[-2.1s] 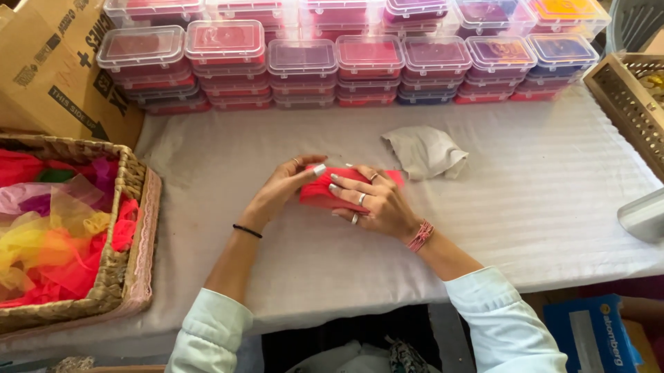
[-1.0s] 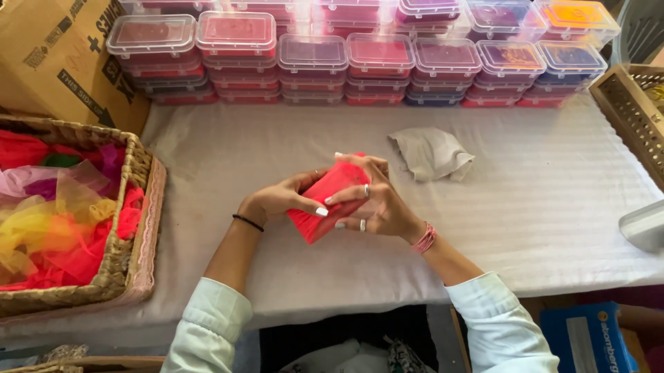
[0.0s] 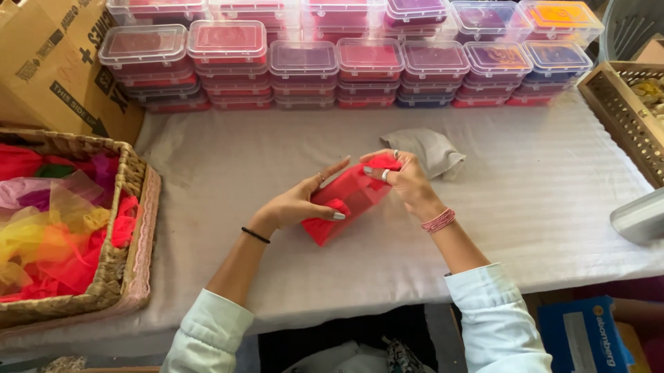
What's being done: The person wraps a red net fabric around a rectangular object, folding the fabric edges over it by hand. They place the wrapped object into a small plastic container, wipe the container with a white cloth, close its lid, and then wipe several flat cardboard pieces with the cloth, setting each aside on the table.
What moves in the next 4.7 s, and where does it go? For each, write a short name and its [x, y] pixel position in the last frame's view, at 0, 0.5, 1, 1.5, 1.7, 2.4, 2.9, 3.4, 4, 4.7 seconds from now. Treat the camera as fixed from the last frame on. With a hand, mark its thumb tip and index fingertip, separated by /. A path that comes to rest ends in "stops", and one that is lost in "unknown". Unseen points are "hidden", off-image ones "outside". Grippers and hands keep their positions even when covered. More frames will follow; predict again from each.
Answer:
rectangular block wrapped in red net fabric: [342, 200] [336, 199] [336, 199] [336, 196] [336, 196] [335, 198] [333, 196] [336, 193] [328, 194] [331, 189]
left hand: [339, 217]/[350, 161] [332, 212]/[342, 159] [334, 209]/[343, 160] [334, 208]/[341, 160] [334, 208]/[340, 162] [336, 210]/[343, 162] [333, 208]/[340, 161] [347, 190]/[336, 149] [324, 178]/[315, 153] [329, 180]/[317, 155]
right hand: [368, 170]/[362, 161] [385, 162]/[372, 166] [382, 170]/[370, 160] [386, 154]/[376, 151] [376, 158]/[370, 153] [380, 163]/[373, 162] [386, 166]/[376, 160] [352, 178]/[347, 167] [344, 201]/[339, 193] [349, 208]/[336, 195]

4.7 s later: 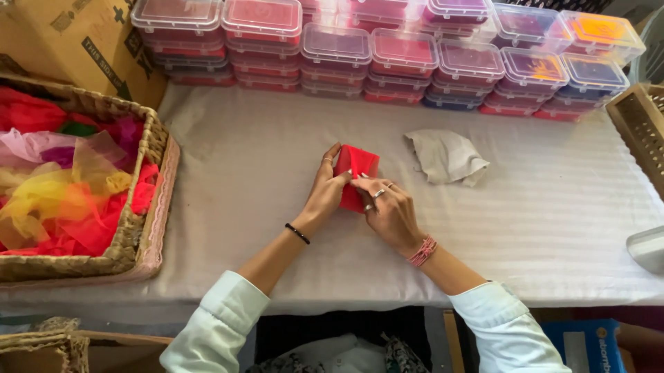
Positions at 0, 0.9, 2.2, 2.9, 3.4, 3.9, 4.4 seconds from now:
rectangular block wrapped in red net fabric: [355, 177] [375, 157] [375, 167] [386, 173] stops
left hand: [349, 169]/[339, 144] [346, 160]/[335, 143] [343, 177]/[331, 135] [329, 145]/[311, 107] [314, 113]/[294, 59] outside outside
right hand: [368, 199]/[357, 184] [402, 157]/[398, 147] [407, 168]/[403, 156] [392, 166]/[404, 158] [387, 165]/[403, 152] [385, 154]/[402, 144] [386, 156]/[401, 140]

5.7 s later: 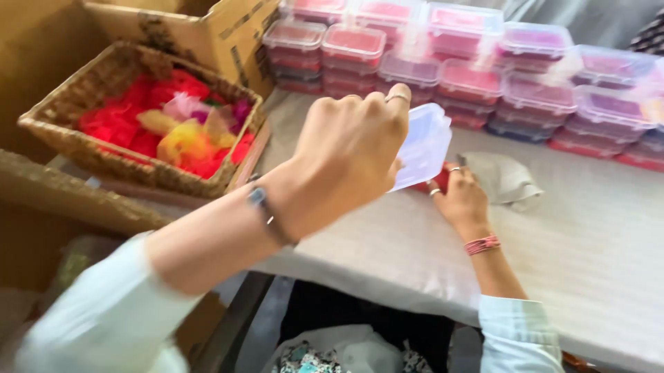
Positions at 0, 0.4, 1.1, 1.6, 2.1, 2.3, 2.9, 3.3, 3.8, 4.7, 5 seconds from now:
clear plastic container with hinged lid: [417, 147] [420, 151] [395, 162] [401, 165] [388, 135] [383, 134] [401, 163] [404, 154] [394, 160] [390, 150] [402, 165]
white wiping cloth: [500, 179] [480, 181] [406, 125] [415, 129] [372, 133] [407, 122] [416, 128] [429, 136] [427, 144] [388, 126] [405, 130]
left hand: [385, 157]/[385, 105] [404, 154]/[385, 138] [395, 172]/[393, 146] [394, 180]/[394, 149] [347, 136]/[376, 137] [349, 135]/[377, 132] [374, 153]/[395, 150] [385, 155]/[383, 135] [395, 160]/[368, 134] [406, 185]/[373, 121] [412, 197]/[391, 131]
right hand: [431, 181]/[449, 168] [474, 188]/[483, 180] [406, 164]/[412, 137] [413, 159]/[415, 134] [369, 182]/[360, 159] [395, 168]/[392, 139] [416, 154]/[436, 125] [457, 148]/[443, 140] [437, 156]/[434, 149] [394, 166]/[408, 132] [417, 154]/[425, 126]

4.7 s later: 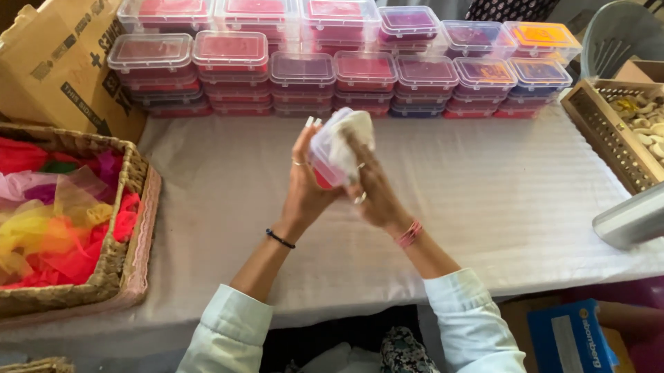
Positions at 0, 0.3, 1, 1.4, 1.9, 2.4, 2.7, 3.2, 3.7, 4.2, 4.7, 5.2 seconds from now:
clear plastic container with hinged lid: [334, 153] [352, 168] [357, 161] [337, 145] [332, 130] [363, 163] [354, 156] [348, 160] [366, 171] [369, 149] [363, 138] [352, 155]
white wiping cloth: [351, 138] [365, 137] [375, 135] [367, 140] [368, 129] [359, 168] [363, 156] [346, 167] [377, 142] [365, 137] [362, 137] [376, 158]
left hand: [359, 187]/[311, 125] [368, 199]/[336, 134] [370, 200]/[340, 138] [351, 172]/[302, 117] [327, 151]/[297, 130] [364, 196]/[334, 136] [360, 189]/[325, 130] [355, 184]/[310, 121] [366, 211]/[345, 137] [362, 202]/[354, 156] [369, 206]/[361, 158] [317, 151]/[328, 139]
right hand: [352, 175]/[351, 131] [372, 157]/[366, 121] [379, 155]/[372, 120] [376, 159]/[361, 145] [358, 164]/[360, 124] [355, 166]/[353, 148] [358, 167]/[347, 151] [360, 170]/[360, 171] [385, 149]/[381, 131] [386, 160]/[379, 135] [370, 157]/[358, 142] [405, 142]/[384, 151]

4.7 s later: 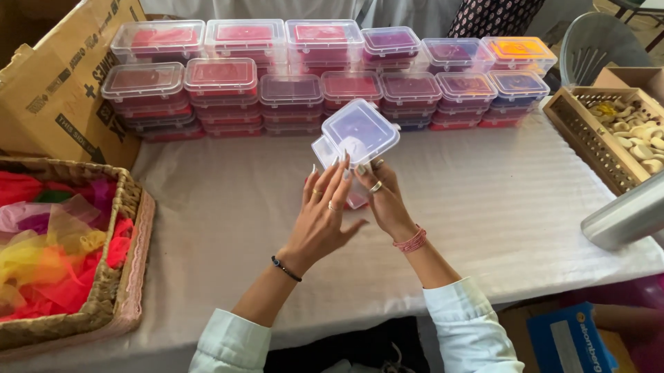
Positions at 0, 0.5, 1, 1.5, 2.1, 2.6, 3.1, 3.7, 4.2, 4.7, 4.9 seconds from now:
clear plastic container with hinged lid: [353, 153] [344, 170] [317, 166] [320, 162] [336, 171] [360, 179] [321, 158] [313, 163] [335, 171] [340, 177] [308, 162]
white wiping cloth: [353, 152] [366, 172] [330, 167] [315, 184] [374, 160] [385, 141] [333, 152] [320, 164] [380, 173] [334, 204] [347, 174]
left hand: [363, 220]/[351, 174] [309, 169]/[319, 156] [306, 174]/[323, 174] [302, 175]/[317, 160] [311, 172]/[324, 152] [342, 190]/[358, 171] [292, 174]/[310, 157] [282, 178]/[309, 166] [292, 171]/[309, 154] [316, 177]/[315, 163] [275, 164]/[288, 153]
right hand: [361, 171]/[349, 157] [395, 155]/[375, 164] [336, 194]/[343, 182] [341, 189]/[336, 165] [374, 160]/[381, 145] [387, 150]/[386, 127] [335, 186]/[326, 156] [325, 191]/[315, 161] [395, 153]/[376, 150] [336, 195]/[340, 192] [369, 171]/[365, 179]

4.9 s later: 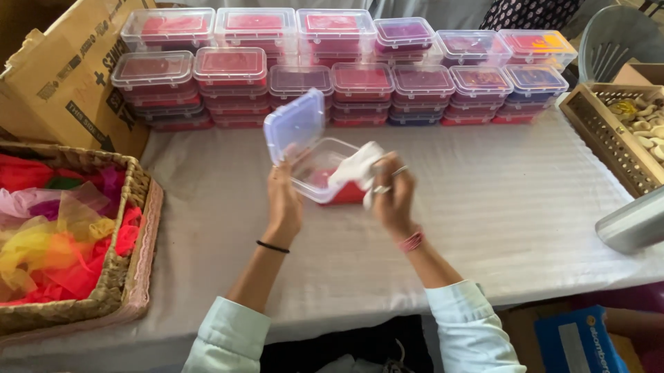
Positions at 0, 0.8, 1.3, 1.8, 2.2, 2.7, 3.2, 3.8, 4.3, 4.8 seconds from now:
rectangular block wrapped in red net fabric: [344, 191] [346, 184] [348, 174] [340, 173] [339, 172] [385, 138] [344, 178] [338, 186] [341, 192] [336, 189]
clear plastic container with hinged lid: [316, 155] [329, 170] [330, 166] [323, 168] [319, 166] [305, 158] [341, 176] [337, 180] [341, 182] [335, 188]
white wiping cloth: [358, 169] [428, 174] stops
left hand: [283, 157]/[296, 146] [288, 166]/[312, 161] [290, 165]/[316, 158] [284, 160]/[319, 154] [279, 155]/[317, 148] [268, 149]/[291, 145] [305, 162]/[317, 157] [308, 164]/[319, 163] [312, 168]/[320, 165] [305, 173]/[311, 156]
right hand: [379, 165]/[374, 173] [365, 177]/[367, 174] [364, 170]/[366, 156] [359, 176]/[352, 160] [362, 181]/[351, 160] [400, 148]/[401, 124] [358, 177]/[359, 160] [350, 180]/[361, 163] [357, 172]/[376, 150] [355, 185]/[348, 159]

